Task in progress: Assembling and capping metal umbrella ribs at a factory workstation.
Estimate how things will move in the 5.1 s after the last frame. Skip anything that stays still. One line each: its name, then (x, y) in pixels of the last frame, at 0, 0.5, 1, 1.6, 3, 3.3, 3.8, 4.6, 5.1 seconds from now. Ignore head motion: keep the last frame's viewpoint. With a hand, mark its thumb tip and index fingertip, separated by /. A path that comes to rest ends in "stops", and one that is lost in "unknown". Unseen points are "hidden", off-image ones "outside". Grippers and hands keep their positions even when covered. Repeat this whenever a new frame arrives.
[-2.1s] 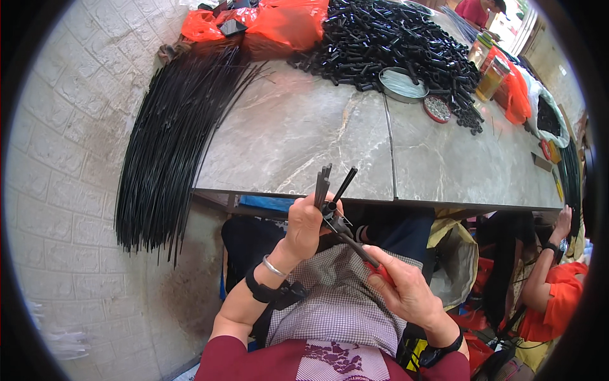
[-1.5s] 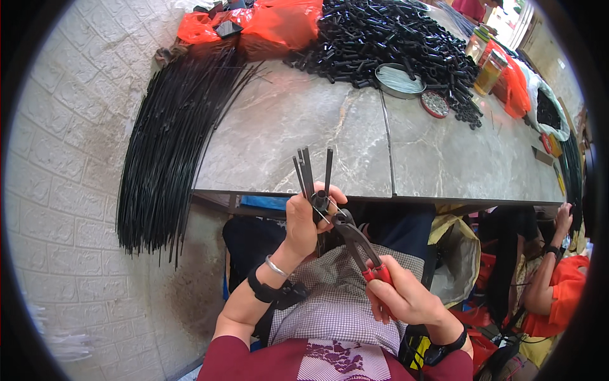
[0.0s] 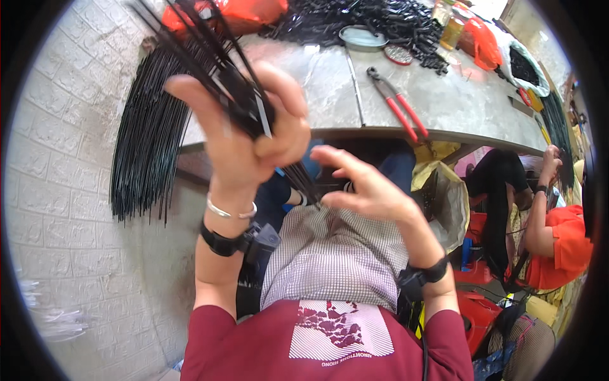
bundle of black umbrella ribs: (249, 110) (323, 145) (334, 128) (333, 129) (312, 128) (313, 127) (317, 133) (312, 137) (310, 140)
black plastic tubular cap: hidden hidden hidden hidden hidden (348, 22) (371, 47) (318, 83) (310, 87)
left hand: (161, 88)/(293, 111) (346, 135)/(314, 84) (336, 133)/(330, 112) (330, 134)/(322, 124) (313, 132)/(317, 126) (315, 130)/(318, 124) (317, 124)/(322, 105) (317, 122)/(305, 85) (315, 118)/(290, 77)
right hand: (326, 196)/(317, 157) (319, 198)/(314, 196) (355, 123)/(356, 95) (336, 115)/(315, 101) (344, 29)/(350, 19) (349, 20)/(347, 12) (371, 44)/(374, 32) (327, 83)/(323, 61) (319, 85)/(312, 69)

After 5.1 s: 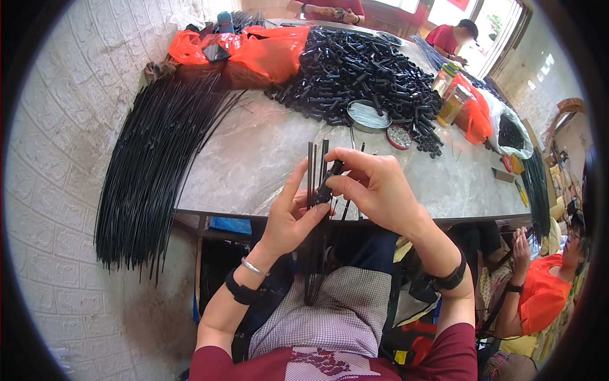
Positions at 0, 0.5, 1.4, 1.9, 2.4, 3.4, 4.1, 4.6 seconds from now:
black plastic tubular cap: (328, 182) (321, 184) (315, 177) (310, 178) (310, 178) (314, 180) (308, 183) (307, 184)
left hand: (324, 207)/(304, 157) (318, 203)/(316, 181) (311, 197)/(307, 178) (311, 203)/(306, 178) (306, 201)/(309, 185) (312, 200)/(317, 187) (306, 203)/(312, 190) (308, 204)/(312, 190)
right hand: (338, 182)/(332, 162) (325, 182)/(316, 159) (322, 207)/(320, 200) (319, 207)/(319, 200) (319, 210)/(323, 207) (326, 210)/(328, 205) (324, 214)/(325, 209) (322, 218)/(322, 211)

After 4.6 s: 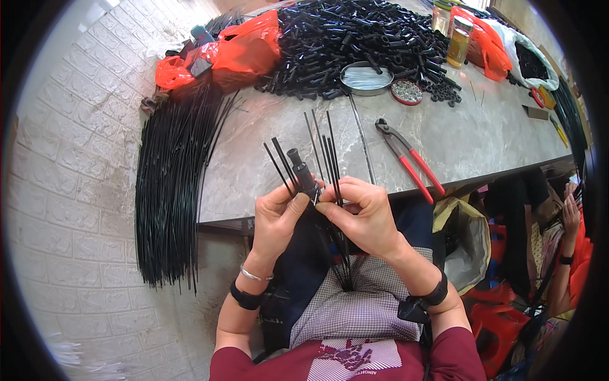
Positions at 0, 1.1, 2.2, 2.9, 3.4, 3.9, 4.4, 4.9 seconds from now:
bundle of black umbrella ribs: (326, 214) (321, 221) (326, 234) (330, 246) (356, 223) (361, 228) (356, 228) (338, 225)
black plastic tubular cap: (303, 173) (298, 178) (295, 199) (326, 235) (331, 179) (334, 180) (322, 187) (303, 188)
left hand: (308, 195)/(312, 178) (311, 203)/(302, 181) (307, 225)/(310, 203) (333, 271)/(329, 236) (330, 206)/(307, 169) (337, 209)/(333, 177) (326, 212)/(326, 183) (314, 214)/(315, 188)
right hand: (324, 207)/(324, 199) (314, 208)/(322, 193) (327, 218)/(337, 198) (340, 259)/(311, 246) (344, 218)/(336, 213) (346, 219)/(349, 215) (341, 224)/(343, 210) (320, 219)/(325, 208)

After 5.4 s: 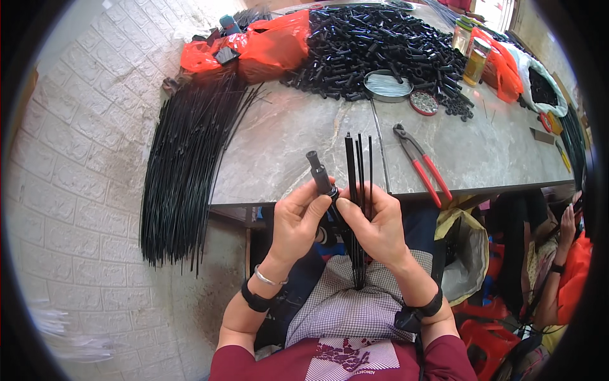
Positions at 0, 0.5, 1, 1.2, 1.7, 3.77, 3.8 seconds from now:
bundle of black umbrella ribs: (355, 214) (358, 219) (358, 214) (358, 216) (364, 218) (316, 234) (316, 233)
black plastic tubular cap: (320, 174) (323, 177) (321, 174) (318, 171) (331, 174) (303, 188) (302, 187)
left hand: (328, 197)/(331, 179) (330, 198)/(335, 180) (328, 198)/(335, 177) (322, 192)/(328, 177) (336, 200)/(335, 180) (315, 219)/(325, 192) (315, 219)/(325, 192)
right hand: (343, 205)/(341, 197) (345, 203)/(344, 194) (337, 198)/(349, 192) (336, 194)/(348, 190) (343, 206)/(353, 200) (334, 220)/(338, 210) (333, 219)/(337, 210)

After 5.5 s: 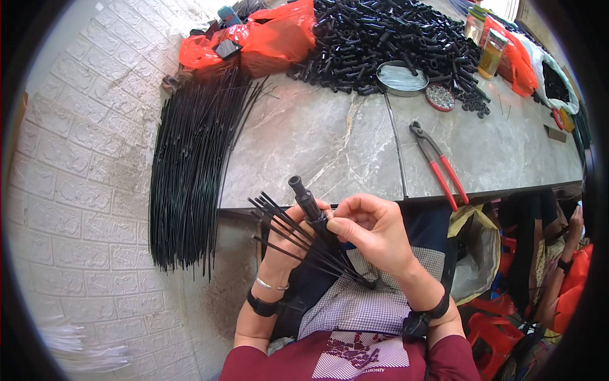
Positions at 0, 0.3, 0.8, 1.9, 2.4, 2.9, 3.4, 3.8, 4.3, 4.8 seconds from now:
bundle of black umbrella ribs: (314, 246) (315, 243) (316, 240) (320, 228) (315, 252) (286, 227) (273, 224) (288, 237) (316, 245) (375, 297)
black plastic tubular cap: (306, 201) (308, 200) (305, 197) (322, 199) (297, 213) (282, 202) (269, 202) (273, 201) (304, 199) (354, 237)
left hand: (313, 222)/(323, 205) (314, 220)/(324, 205) (315, 214)/(325, 200) (315, 230)/(354, 215) (275, 229)/(339, 199) (265, 216)/(316, 182) (258, 214)/(298, 189) (260, 214)/(300, 192) (293, 222)/(330, 187) (365, 305)/(376, 202)
right hand: (333, 223)/(335, 217) (334, 221)/(335, 215) (330, 214)/(333, 204) (344, 235)/(332, 233) (341, 253)/(350, 230) (311, 236)/(314, 220) (298, 227)/(295, 218) (297, 225)/(296, 222) (335, 239)/(339, 218) (398, 267)/(413, 251)

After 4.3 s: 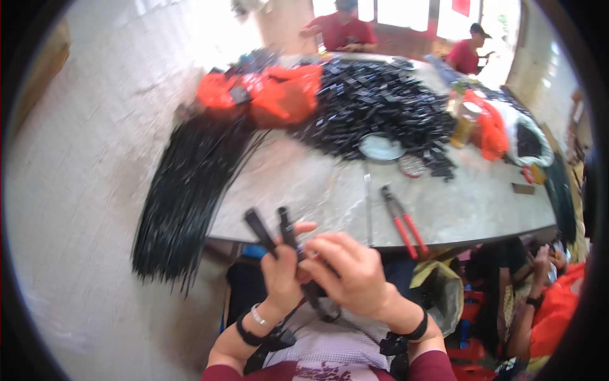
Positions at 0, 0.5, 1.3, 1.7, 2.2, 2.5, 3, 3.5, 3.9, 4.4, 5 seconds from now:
bundle of black umbrella ribs: (293, 267) (338, 297) (236, 281) (236, 255) (260, 237) (273, 240) (273, 248) (278, 252) (278, 250) (277, 245) (293, 240)
red-handled pliers: (402, 220) (402, 220) (402, 220) (402, 220) (397, 214) (337, 276) (328, 274) (328, 270) (331, 269) (340, 272) (343, 275)
black plastic tubular cap: (288, 231) (324, 249) (176, 218) (171, 206) (267, 227) (284, 233) (284, 242) (289, 247) (289, 244) (290, 240) (305, 237)
left hand: (279, 245)/(308, 227) (331, 287)/(341, 234) (172, 213)/(190, 219) (159, 211)/(193, 203) (249, 243)/(292, 230) (274, 254)/(305, 233) (276, 263)/(300, 239) (285, 265)/(302, 239) (283, 262)/(304, 243) (282, 258)/(310, 239) (296, 253)/(319, 238)
right hand: (309, 263)/(314, 246) (356, 281)/(365, 262) (384, 257)/(376, 256) (394, 243)/(393, 238) (397, 236)/(395, 225) (355, 298)/(342, 278) (350, 289)/(340, 268) (352, 288)/(341, 265) (355, 286)/(343, 262) (357, 294)/(360, 265) (350, 315)/(355, 295)

